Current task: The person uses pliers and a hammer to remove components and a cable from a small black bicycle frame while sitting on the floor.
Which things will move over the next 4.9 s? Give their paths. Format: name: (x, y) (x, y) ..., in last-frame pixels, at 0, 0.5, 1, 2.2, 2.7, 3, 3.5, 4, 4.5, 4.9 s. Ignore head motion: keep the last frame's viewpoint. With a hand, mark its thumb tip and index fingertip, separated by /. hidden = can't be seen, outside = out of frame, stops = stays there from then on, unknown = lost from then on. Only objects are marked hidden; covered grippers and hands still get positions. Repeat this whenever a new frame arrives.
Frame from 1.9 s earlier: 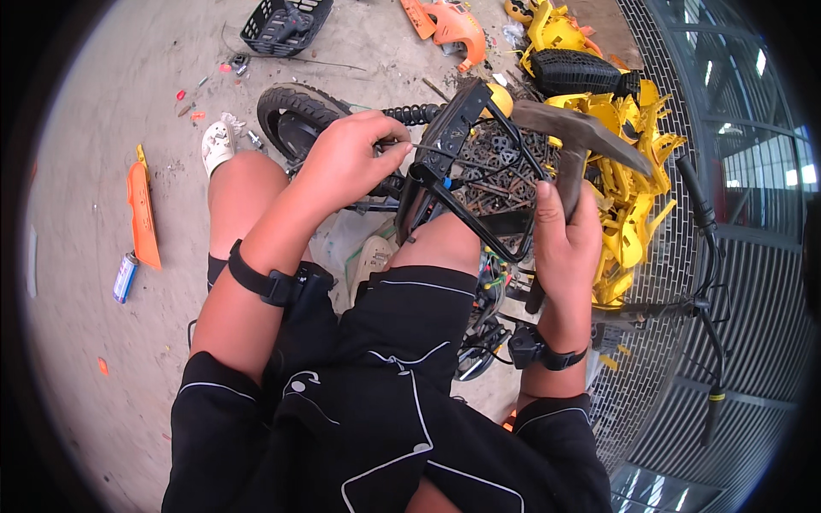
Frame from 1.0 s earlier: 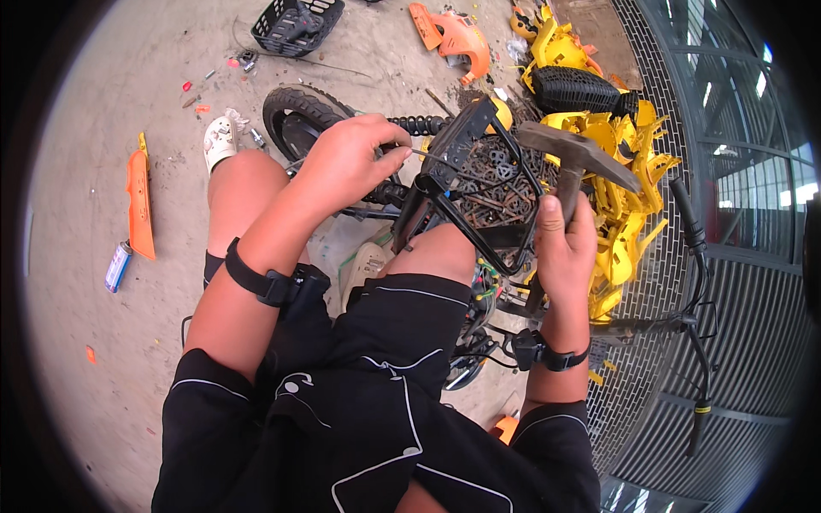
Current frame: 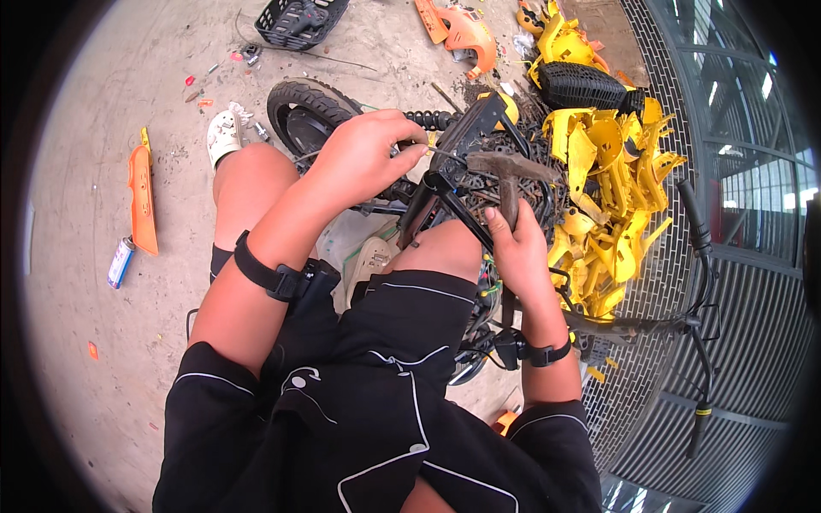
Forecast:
hammer with dark metal handle: (508, 190) (593, 199) (584, 176) (580, 188) (591, 177) (497, 179) (507, 172) (498, 175) (517, 164) (502, 163)
thin dark cable: (436, 150) (437, 149) (439, 153) (429, 152) (435, 152) (436, 155) (416, 143) (418, 145) (423, 149) (408, 145)
left hand: (419, 151)/(420, 141) (420, 150)/(422, 140) (421, 152)/(422, 143) (409, 152)/(411, 143) (416, 153)/(418, 144) (416, 156)/(419, 146) (397, 147)/(398, 138) (397, 146)/(398, 138) (403, 150)/(404, 140) (391, 148)/(392, 139)
right hand: (489, 210)/(498, 214) (596, 207)/(561, 202) (592, 184)/(551, 201) (575, 198)/(547, 211) (575, 188)/(554, 209) (495, 188)/(498, 210) (512, 183)/(509, 205) (495, 185)/(498, 204) (521, 176)/(520, 197) (499, 172)/(502, 196)

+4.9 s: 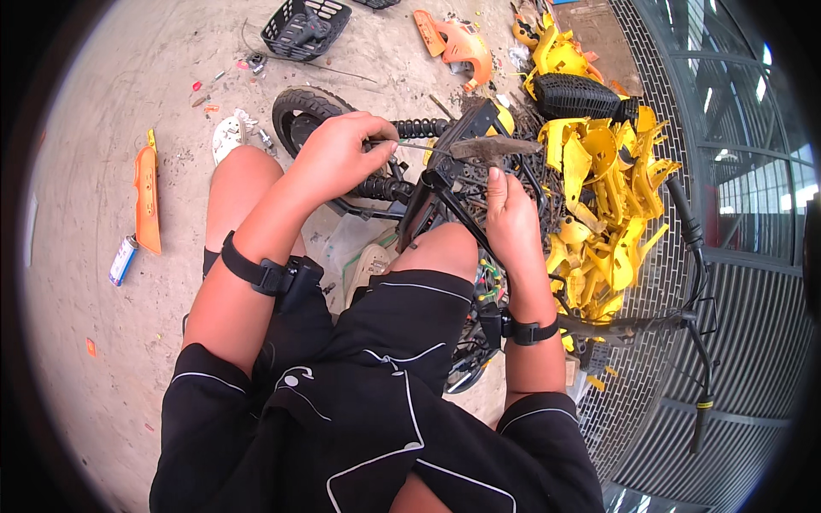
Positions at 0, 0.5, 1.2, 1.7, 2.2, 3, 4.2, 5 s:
hammer with dark metal handle: (495, 162) (588, 182) (584, 169) (490, 173) (531, 167) (545, 159) (567, 155) (585, 155)
left hand: (393, 147)/(394, 139) (391, 150)/(393, 139) (398, 149)/(401, 140) (395, 150)/(397, 141) (390, 150)/(391, 142) (396, 155)/(399, 145) (381, 145)/(374, 142) (394, 155)/(389, 148)
right hand: (492, 169)/(496, 193) (592, 192)/(553, 207) (574, 181)/(545, 202) (486, 183)/(490, 208) (531, 180)/(518, 203) (539, 176)/(530, 199) (571, 168)/(550, 193) (572, 169)/(548, 191)

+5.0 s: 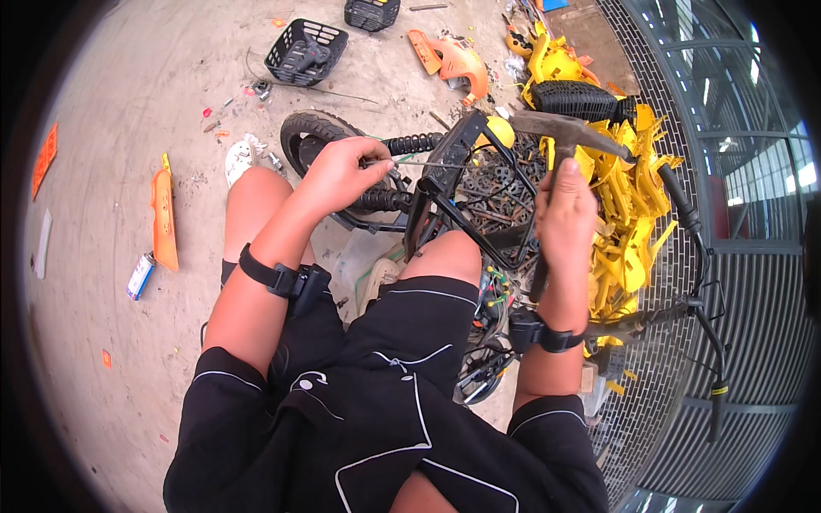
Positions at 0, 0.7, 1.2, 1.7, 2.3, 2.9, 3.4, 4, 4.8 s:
hammer with dark metal handle: (564, 150) (477, 176) (602, 165) (502, 165) (483, 184) (532, 248) (501, 276) (491, 275) (594, 196)
right hand: (552, 164)/(534, 189) (475, 186)/(481, 207) (584, 177)/(562, 196) (503, 176)/(504, 201) (475, 200)/(491, 209) (522, 258)/(514, 249) (498, 294)/(491, 278) (474, 318)/(477, 314) (558, 257)/(543, 248)

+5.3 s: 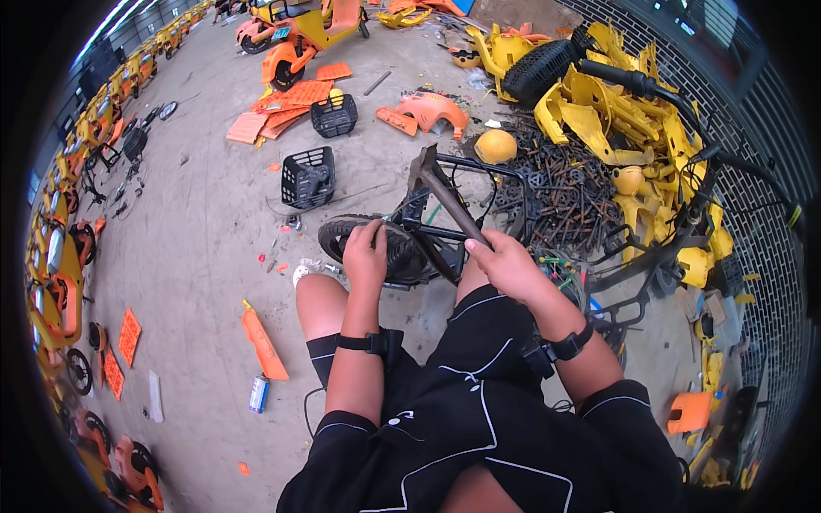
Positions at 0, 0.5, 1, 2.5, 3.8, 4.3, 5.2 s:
hammer with dark metal handle: (453, 205) (482, 181) (442, 219) (476, 160) (532, 133) (547, 135) (449, 213)
right hand: (469, 240)/(477, 249) (482, 232)/(488, 231) (460, 256)/(467, 255) (493, 219)/(488, 228) (519, 198)/(506, 190) (539, 198)/(525, 195) (464, 257)/(473, 257)

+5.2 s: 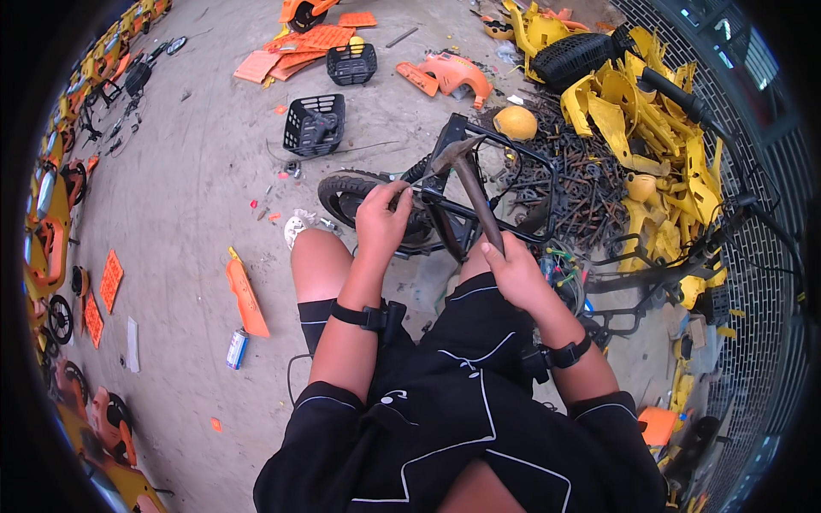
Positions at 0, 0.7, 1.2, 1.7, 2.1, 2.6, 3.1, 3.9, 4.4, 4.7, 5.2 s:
hammer with dark metal handle: (476, 195) (496, 177) (485, 198) (547, 165) (477, 185) (495, 146) (499, 150) (489, 153) (487, 151) stops
thin dark cable: (419, 181) (395, 190) (407, 186) (408, 186) (412, 188) (411, 189) (410, 193) (405, 201) (407, 209) (402, 207) (403, 215)
left hand: (409, 194)/(405, 187) (382, 201)/(377, 197) (394, 196)/(388, 191) (396, 201)/(391, 196) (398, 202)/(393, 198) (398, 206)/(393, 200) (401, 212)/(396, 208) (402, 218)/(398, 215) (403, 225)/(399, 220) (397, 229)/(391, 224) (398, 238)/(395, 231)
right hand: (484, 246)/(493, 246) (500, 229)/(504, 242) (491, 242)/(499, 240) (525, 221)/(522, 224) (483, 240)/(490, 236) (482, 178)/(484, 189) (483, 178)/(481, 190) (475, 189)/(485, 190) (470, 190)/(478, 190) stops

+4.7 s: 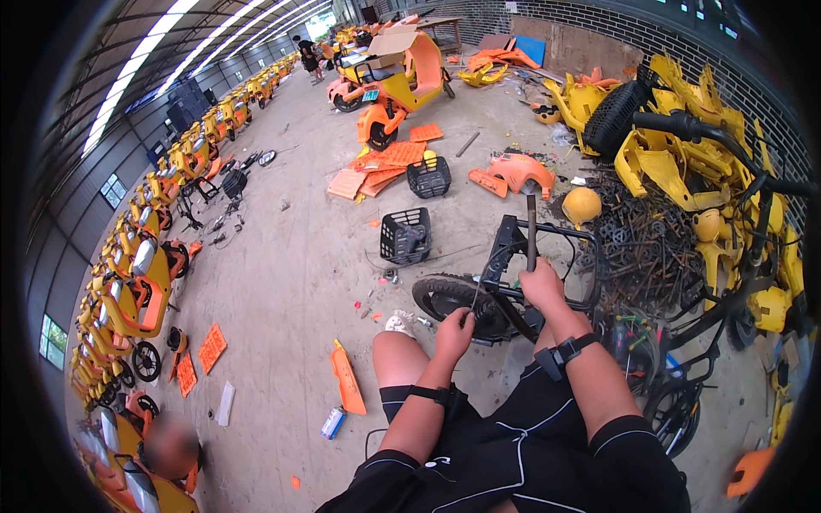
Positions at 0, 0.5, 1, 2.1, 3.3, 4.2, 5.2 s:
thin dark cable: (475, 296) (477, 303) (473, 324) (475, 333) (479, 325) (474, 327) (474, 331)
left hand: (472, 314)/(468, 311) (474, 322)/(471, 316) (472, 346)/(469, 342) (471, 351)/(470, 345) (475, 347)/(475, 341) (472, 348)/(470, 341) (470, 352)/(470, 346)

